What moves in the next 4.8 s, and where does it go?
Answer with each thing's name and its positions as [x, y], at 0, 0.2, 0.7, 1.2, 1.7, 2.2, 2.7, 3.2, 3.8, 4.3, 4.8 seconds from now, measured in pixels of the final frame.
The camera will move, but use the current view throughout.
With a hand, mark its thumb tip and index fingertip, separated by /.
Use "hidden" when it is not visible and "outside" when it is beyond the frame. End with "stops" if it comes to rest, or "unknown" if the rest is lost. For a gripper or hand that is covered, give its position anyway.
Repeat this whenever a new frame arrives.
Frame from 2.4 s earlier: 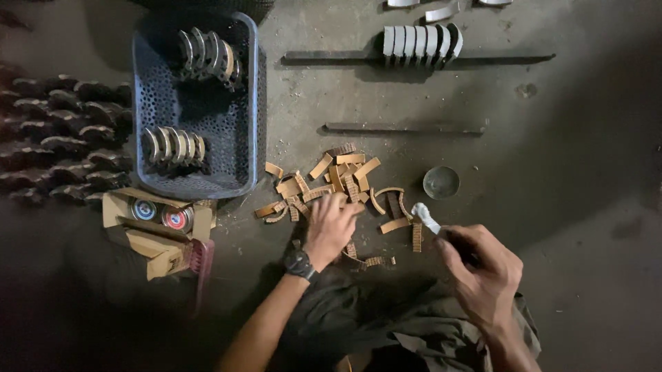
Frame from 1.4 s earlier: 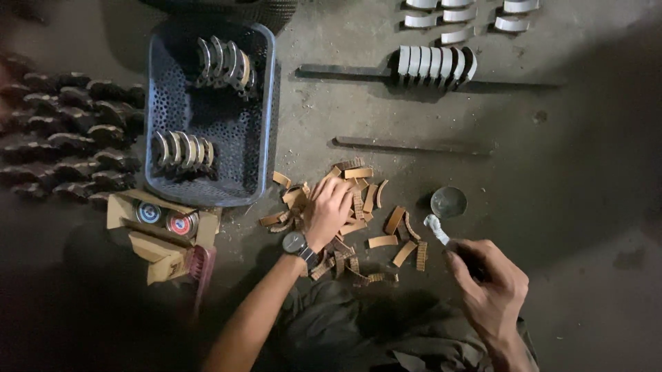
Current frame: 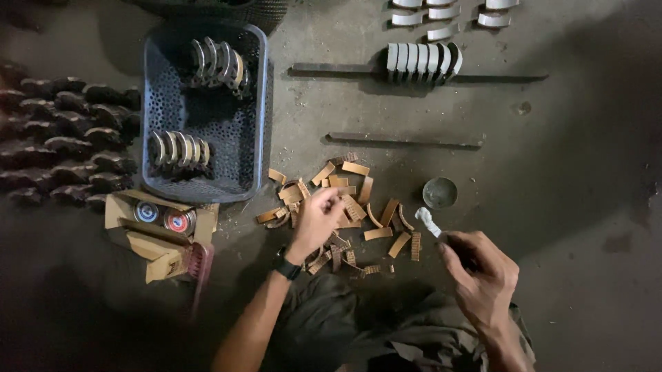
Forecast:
metal glue spatula: [437, 232] [442, 234] [440, 237] [436, 236] [428, 237] [427, 234] [431, 233] [429, 232] [433, 222] [438, 230] [411, 243]
curved tan brake lining: [268, 216] [268, 216] [268, 216] [268, 216] [268, 216] [271, 216] [274, 215] [290, 213] [335, 217] [343, 225] [401, 220]
left hand: [341, 205]/[345, 189] [314, 190]/[313, 181] [364, 229]/[360, 218] [324, 192]/[318, 184] [324, 222]/[306, 193] [295, 182]/[295, 170] [276, 220]/[271, 215] [285, 225]/[284, 209] [326, 222]/[325, 209] [336, 231]/[332, 221] [394, 249]/[377, 241]
right hand: [443, 245]/[449, 235] [447, 247]/[451, 238] [445, 249]/[450, 241] [445, 249]/[450, 238] [437, 248]/[443, 237] [432, 246]/[438, 235] [437, 244]/[441, 234] [435, 244]/[442, 234] [441, 240]/[436, 235] [448, 242]/[434, 250] [425, 250]/[419, 268]

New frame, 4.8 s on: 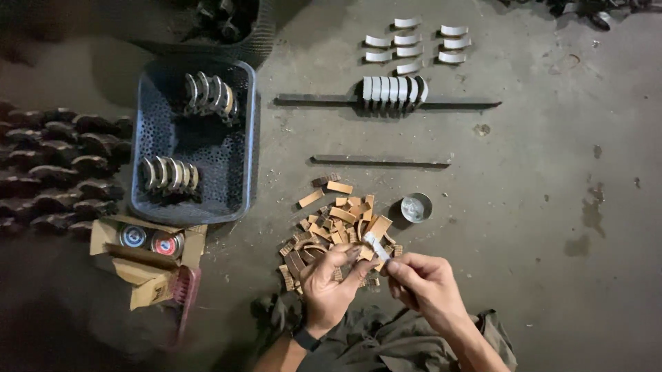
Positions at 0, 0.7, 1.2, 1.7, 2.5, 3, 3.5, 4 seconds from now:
metal glue spatula: [385, 256] [397, 240] [385, 245] [396, 223] [381, 259] [424, 216] [382, 241] [428, 220]
curved tan brake lining: [374, 236] [371, 244] [368, 286] [378, 251] [363, 239] [353, 231] [492, 55] [476, 57]
left hand: [368, 261]/[353, 255] [370, 267]/[355, 258] [364, 261]/[377, 244] [365, 269]/[358, 254] [359, 261]/[343, 262] [347, 250]/[337, 238] [476, 63]/[472, 55] [448, 60]/[444, 56]
right hand: [398, 262]/[394, 280] [406, 251]/[407, 249] [400, 257]/[394, 242] [404, 240]/[399, 232] [395, 267]/[394, 260] [428, 231]/[422, 228] [395, 250]/[395, 248] [432, 229]/[436, 223]

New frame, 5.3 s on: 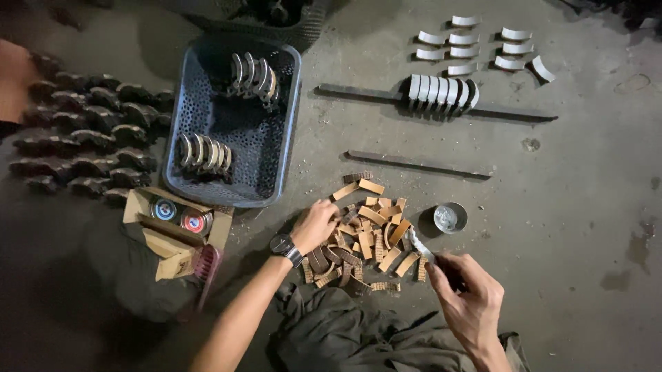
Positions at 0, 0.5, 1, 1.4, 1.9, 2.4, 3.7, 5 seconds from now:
metal glue spatula: [427, 254] [426, 260] [409, 262] [424, 248] [442, 235] [397, 245] [414, 252] [448, 263]
curved tan brake lining: hidden [336, 215] [380, 233] [386, 241] [392, 246] [389, 281] [391, 249] hidden
left hand: [333, 220]/[333, 216] [325, 221]/[323, 213] [375, 261]/[356, 258] [385, 266]/[367, 265] [384, 270]/[372, 260] [384, 264]/[396, 248] [388, 271]/[373, 266] [408, 17]/[398, 25]
right hand: [432, 266]/[440, 259] [432, 268]/[436, 260] [421, 271]/[415, 286] [436, 265]/[432, 262] [453, 250]/[449, 246] [410, 261]/[404, 248] [424, 267]/[423, 260] [458, 271]/[452, 270]

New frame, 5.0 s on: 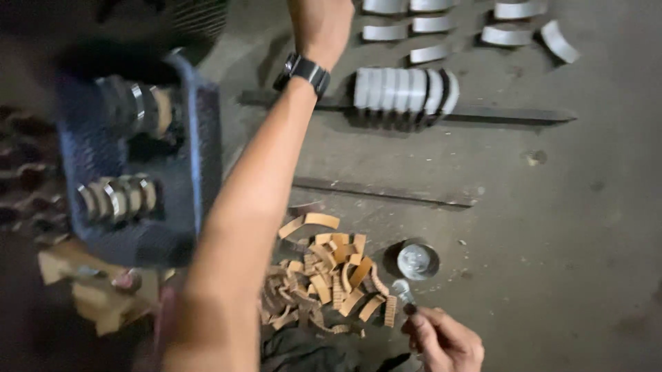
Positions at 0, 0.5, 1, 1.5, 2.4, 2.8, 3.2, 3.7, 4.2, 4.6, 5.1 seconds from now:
metal glue spatula: [409, 305] [367, 320] [345, 331] [346, 330] [363, 295] [337, 321] [330, 334] [394, 304] [344, 301] [342, 333] [332, 345]
curved tan brake lining: hidden hidden hidden [287, 267] [316, 304] [307, 313] [308, 325] [310, 323] [328, 331] [317, 311] [311, 319]
left hand: outside/[325, 7] [275, 266]/[273, 256] [260, 262]/[256, 257] [276, 274]/[276, 277] [301, 343]/[287, 326] [294, 352]/[273, 351] [297, 361]/[273, 364] [282, 337]/[284, 314] [314, 358]/[313, 319] [305, 347]/[289, 339] [301, 350]/[277, 350]
right hand: [418, 317]/[412, 314] [377, 336]/[378, 325] [355, 354]/[356, 336] [355, 355]/[356, 333] [368, 322]/[360, 313] [349, 333]/[347, 335] [340, 354]/[344, 341] [394, 331]/[390, 318] [344, 333]/[345, 312] [352, 348]/[346, 350] [346, 363]/[349, 349]

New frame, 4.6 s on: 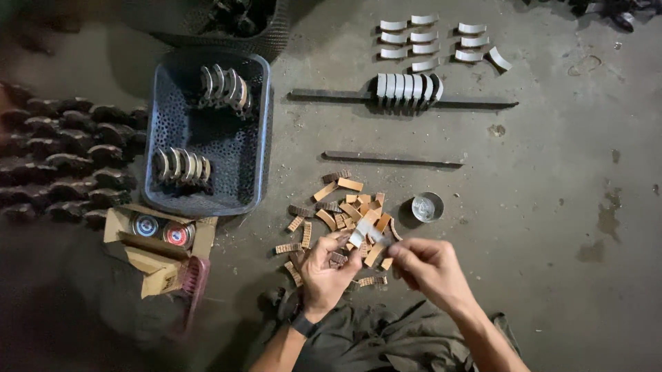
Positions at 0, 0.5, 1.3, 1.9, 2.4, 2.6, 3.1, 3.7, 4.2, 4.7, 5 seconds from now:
metal glue spatula: [385, 242] [381, 244] [390, 245] [404, 240] [415, 235] [406, 238] [395, 238] [376, 233] [366, 220] [394, 248] [396, 240]
curved tan brake lining: [363, 229] [362, 229] [385, 121] [507, 42] stops
curved tan brake lining: hidden hidden hidden hidden hidden hidden [310, 226] [315, 231] [352, 243] [367, 235] [365, 238]
left hand: [358, 252]/[346, 245] [359, 248]/[343, 244] [378, 131]/[374, 121] [497, 37]/[498, 27] [369, 160]/[353, 159] [321, 213]/[320, 206] [310, 235]/[312, 228] [308, 227]/[306, 220] [347, 254]/[344, 237] [367, 257]/[352, 247] [367, 259]/[351, 255]
right hand: [395, 249]/[389, 257] [394, 252]/[393, 249] [397, 254]/[398, 256] [399, 257]/[395, 254] [419, 244]/[423, 238] [411, 246]/[416, 239] [400, 246]/[404, 236] [386, 245]/[387, 236] [371, 238]/[369, 228] [409, 251]/[402, 262] [405, 248]/[403, 261]

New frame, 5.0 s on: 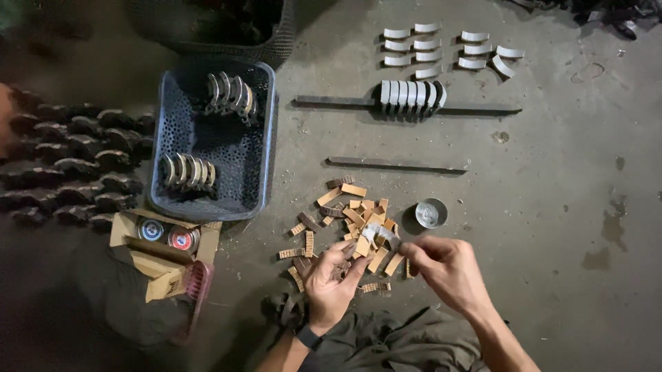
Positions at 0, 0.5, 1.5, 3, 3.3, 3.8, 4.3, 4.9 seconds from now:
metal glue spatula: [396, 242] [396, 236] [392, 219] [405, 244] [439, 240] [396, 261] [428, 258] [460, 224]
curved tan brake lining: [366, 239] [372, 241] [375, 249] [374, 245] [344, 227] [473, 88] [493, 82] [493, 82]
left hand: [367, 259]/[352, 255] [373, 264]/[357, 258] [367, 265]/[358, 247] [370, 267]/[355, 260] [338, 244]/[331, 229] [462, 91]/[459, 83] [475, 93]/[469, 73] [435, 240]/[434, 192]
right hand: [405, 249]/[403, 262] [406, 247]/[406, 244] [397, 238]/[395, 229] [414, 253]/[413, 253] [447, 252]/[436, 256] [408, 271]/[405, 275] [435, 268]/[433, 268] [478, 235]/[477, 230]

